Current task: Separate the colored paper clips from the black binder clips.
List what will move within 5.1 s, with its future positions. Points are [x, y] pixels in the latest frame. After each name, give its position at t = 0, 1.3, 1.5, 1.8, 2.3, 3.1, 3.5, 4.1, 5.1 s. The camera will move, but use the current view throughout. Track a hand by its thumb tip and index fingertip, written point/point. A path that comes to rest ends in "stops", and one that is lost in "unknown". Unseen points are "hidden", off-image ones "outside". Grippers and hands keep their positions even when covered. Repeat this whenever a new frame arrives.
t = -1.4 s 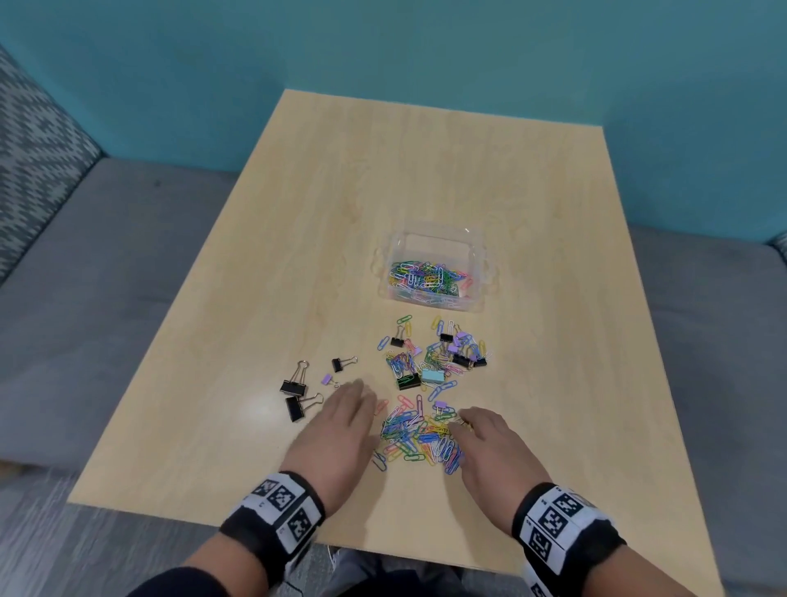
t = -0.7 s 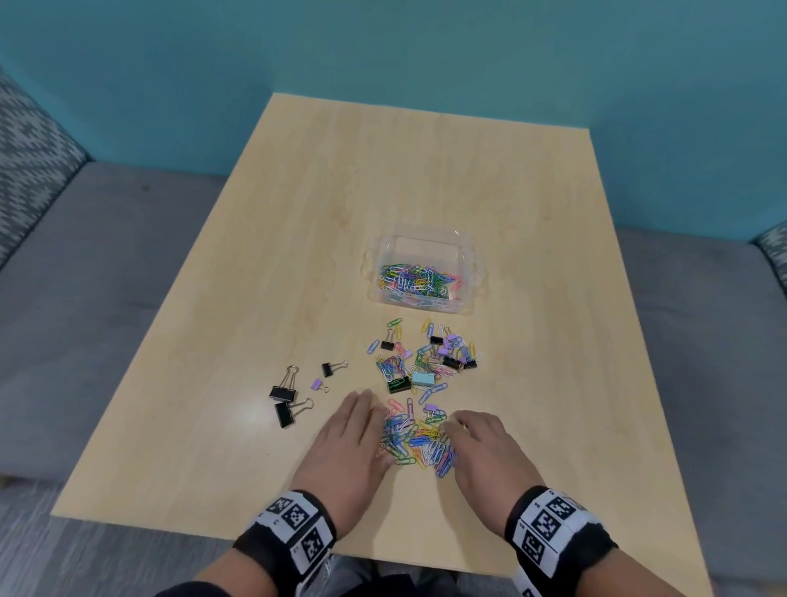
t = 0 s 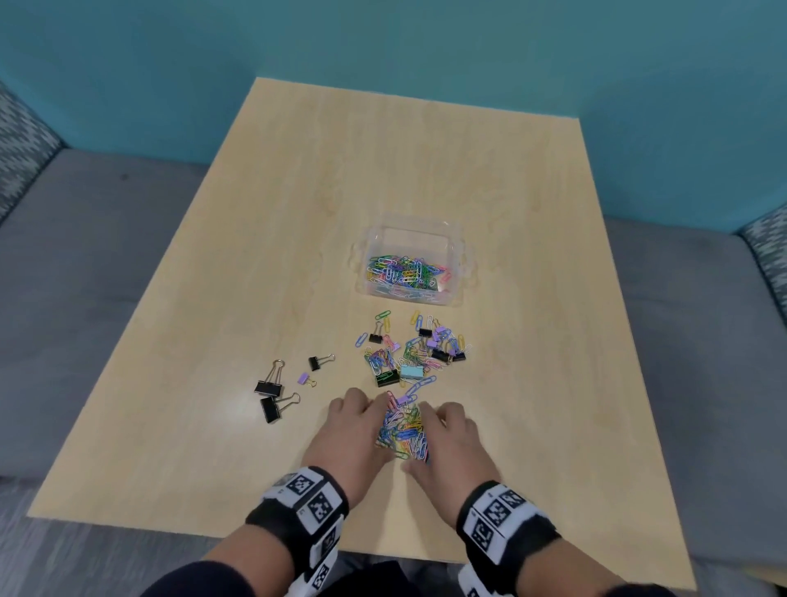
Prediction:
bunch of colored paper clips: [403, 430] [401, 410] [407, 342] [414, 258] [411, 434] [406, 420] [412, 422] [400, 418] [400, 418]
large black binder clip: [387, 378] [387, 378] [387, 378] [387, 378] [387, 378] [387, 378] [387, 378] [387, 378] [373, 387]
left hand: [394, 449]/[389, 392] [373, 403]/[378, 402] [381, 338]/[379, 334] [403, 253]/[404, 247] [365, 470]/[360, 417] [379, 420]/[384, 419] [361, 403]/[374, 405] [395, 255]/[396, 242] [346, 424]/[382, 392]
right hand: [404, 461]/[418, 405] [443, 410]/[437, 411] [451, 348]/[446, 341] [434, 258]/[435, 254] [453, 475]/[451, 406] [439, 429]/[427, 421] [458, 417]/[453, 414] [430, 248]/[431, 246] [436, 459]/[422, 410]

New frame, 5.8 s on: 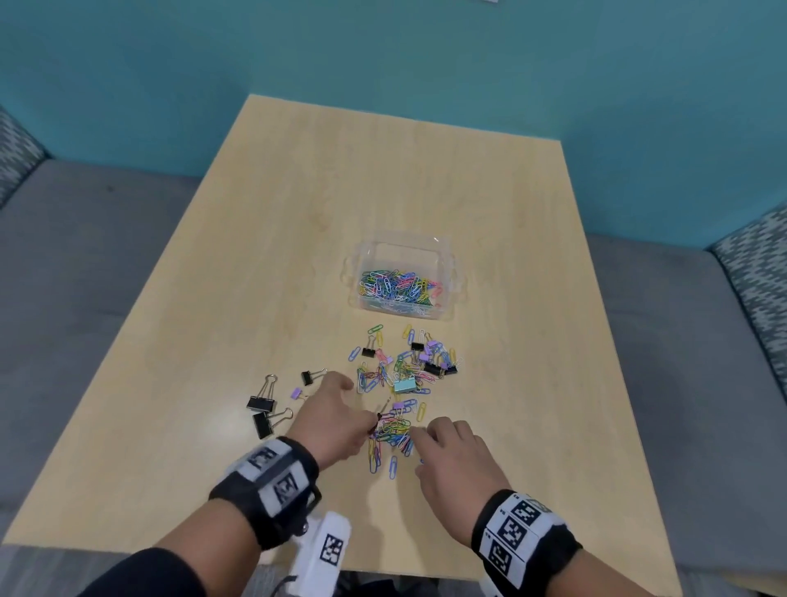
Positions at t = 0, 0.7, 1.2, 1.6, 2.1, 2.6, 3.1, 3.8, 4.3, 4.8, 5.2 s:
large black binder clip: [374, 422] [309, 390] stops
small black binder clip: [369, 352] [369, 352] [369, 352] [369, 352] [365, 360] [368, 370] [370, 374] [348, 355] [332, 341] stops
small purple binder clip: hidden hidden hidden [329, 384] [312, 375] stops
left hand: [368, 414]/[353, 388] [373, 411]/[385, 406] [370, 417]/[387, 416] [326, 385]/[329, 387] [365, 419]/[375, 389] [357, 427]/[373, 398] [360, 395]/[364, 372] [343, 347]/[343, 350] [375, 370]/[396, 359] [344, 339]/[353, 336] [374, 363]/[372, 350]
right hand: [424, 483]/[415, 446] [407, 452]/[401, 428] [448, 477]/[427, 447] [425, 469]/[404, 433] [428, 469]/[411, 433] [428, 472]/[413, 441] [431, 473]/[414, 443] [432, 473]/[415, 443] [435, 479]/[415, 443] stops

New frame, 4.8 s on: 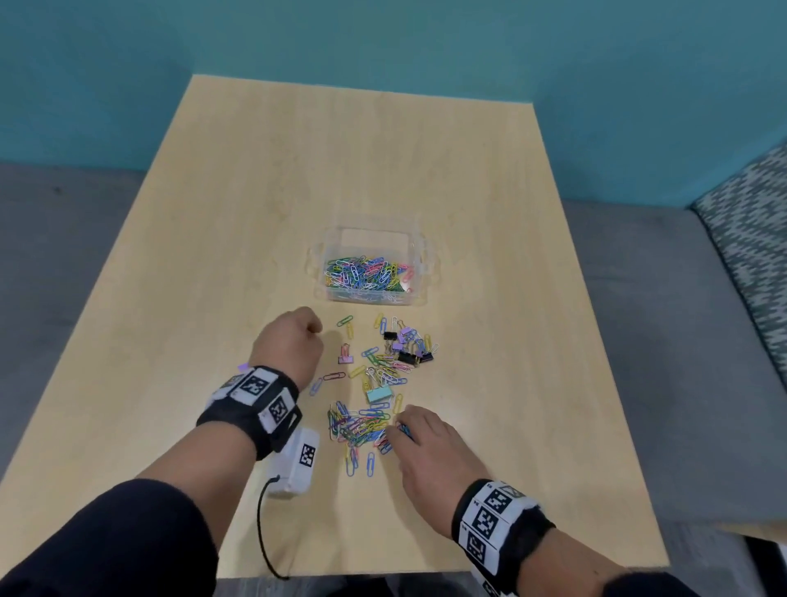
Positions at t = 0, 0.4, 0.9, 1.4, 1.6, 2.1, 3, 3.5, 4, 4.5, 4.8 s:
bunch of colored paper clips: [362, 426] [362, 426] [362, 426] [362, 426] [362, 426] [362, 426] [362, 426] [365, 435] [375, 445] stops
light blue binder clip: [379, 394] [379, 394] [379, 394] [379, 394] [379, 394] [379, 394] [379, 394] [379, 394] [344, 380] [324, 371] [308, 342]
left hand: [309, 335]/[320, 331] [344, 357]/[342, 344] [344, 355]/[344, 344] [353, 370]/[345, 369] [361, 386]/[364, 383] [355, 386]/[373, 370] [355, 372]/[353, 343] [355, 416]/[346, 393] [398, 397]/[381, 384] [325, 377]/[319, 382] [300, 337]/[293, 334]
right hand: [416, 474]/[393, 440] [416, 473]/[393, 439] [416, 472]/[394, 439] [415, 474]/[392, 439] [414, 474]/[392, 438] [415, 469]/[394, 438] [418, 475]/[393, 439] [416, 471]/[394, 443] [427, 429]/[413, 407] [410, 422]/[394, 393] [354, 396]/[350, 355]

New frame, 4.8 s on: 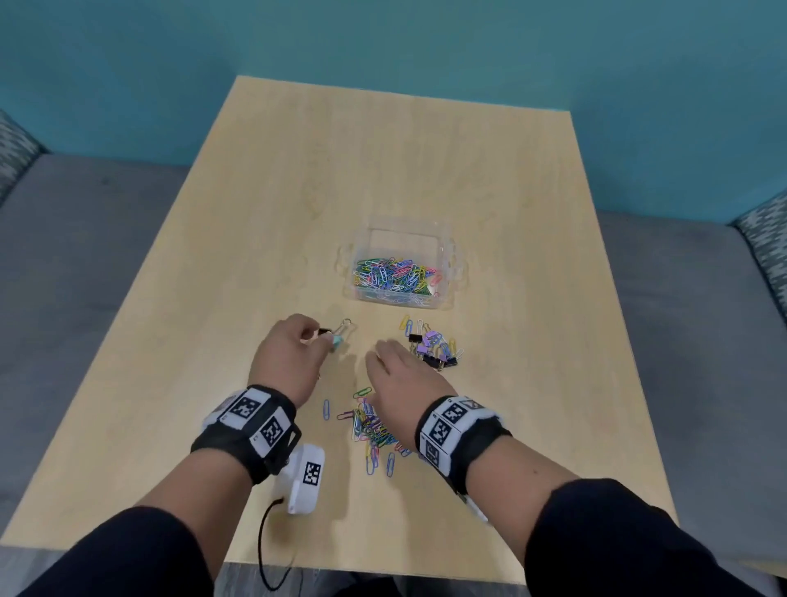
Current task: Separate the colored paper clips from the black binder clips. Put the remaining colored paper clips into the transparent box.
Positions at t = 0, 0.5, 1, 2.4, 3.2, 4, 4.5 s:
bunch of colored paper clips: [374, 427] [385, 427] [397, 435] [399, 397] [404, 410] [407, 421] [406, 424]
left hand: [328, 334]/[322, 331] [371, 459]/[364, 408] [364, 471]/[354, 415] [375, 385]/[376, 382] [371, 356]/[383, 341] [377, 433]/[398, 404] [383, 413]/[401, 409]
right hand: [377, 396]/[375, 355] [402, 448]/[399, 405] [436, 461]/[438, 409] [425, 395]/[427, 391] [445, 368]/[435, 366] [424, 441]/[412, 408] [431, 445]/[416, 414]

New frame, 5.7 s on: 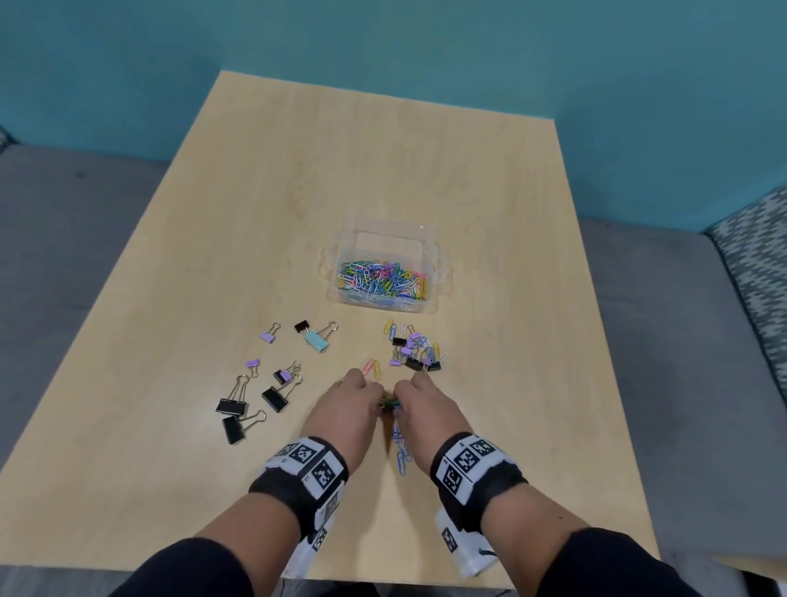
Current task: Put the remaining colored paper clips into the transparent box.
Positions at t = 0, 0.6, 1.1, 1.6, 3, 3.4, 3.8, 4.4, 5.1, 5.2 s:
left hand: [370, 407]/[373, 406] [369, 397]/[368, 398] [378, 265]/[375, 253] [360, 426]/[379, 402] [359, 404]/[361, 408] [374, 270]/[377, 271] [361, 376]/[351, 346] [372, 407]/[376, 395] [358, 418]/[363, 419] [351, 417]/[357, 418]
right hand: [402, 407]/[400, 406] [416, 406]/[414, 406] [410, 267]/[402, 265] [405, 459]/[399, 427] [417, 414]/[415, 411] [417, 278]/[419, 276] [423, 380]/[418, 358] [394, 413]/[388, 397] [428, 423]/[415, 421] [423, 427]/[413, 424]

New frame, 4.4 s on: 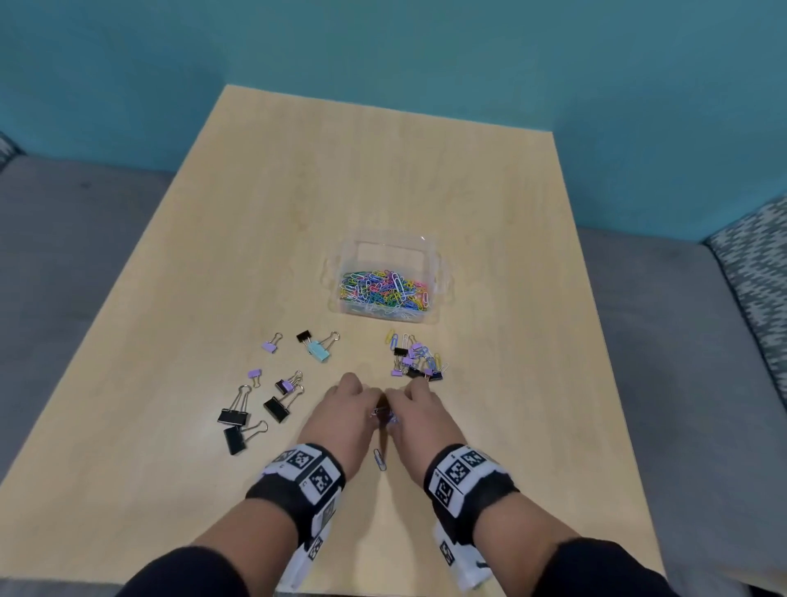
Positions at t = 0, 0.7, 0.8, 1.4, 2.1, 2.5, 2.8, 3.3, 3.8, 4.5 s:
bunch of colored paper clips: [384, 414] [395, 428] [394, 427] [402, 433] [396, 432] [398, 423] [397, 418] [395, 410] [399, 440] [399, 440]
left hand: [373, 418]/[377, 405] [360, 429]/[364, 430] [353, 428]/[359, 428] [362, 294]/[369, 290] [393, 468]/[386, 403] [379, 423]/[386, 420] [363, 430]/[379, 427] [378, 404]/[373, 414] [375, 274]/[373, 263] [363, 459]/[367, 427]
right hand: [395, 423]/[390, 407] [430, 434]/[417, 432] [425, 437]/[414, 435] [433, 295]/[426, 288] [392, 492]/[412, 416] [419, 437]/[406, 423] [433, 439]/[410, 419] [431, 404]/[429, 412] [419, 282]/[420, 277] [446, 472]/[439, 427]

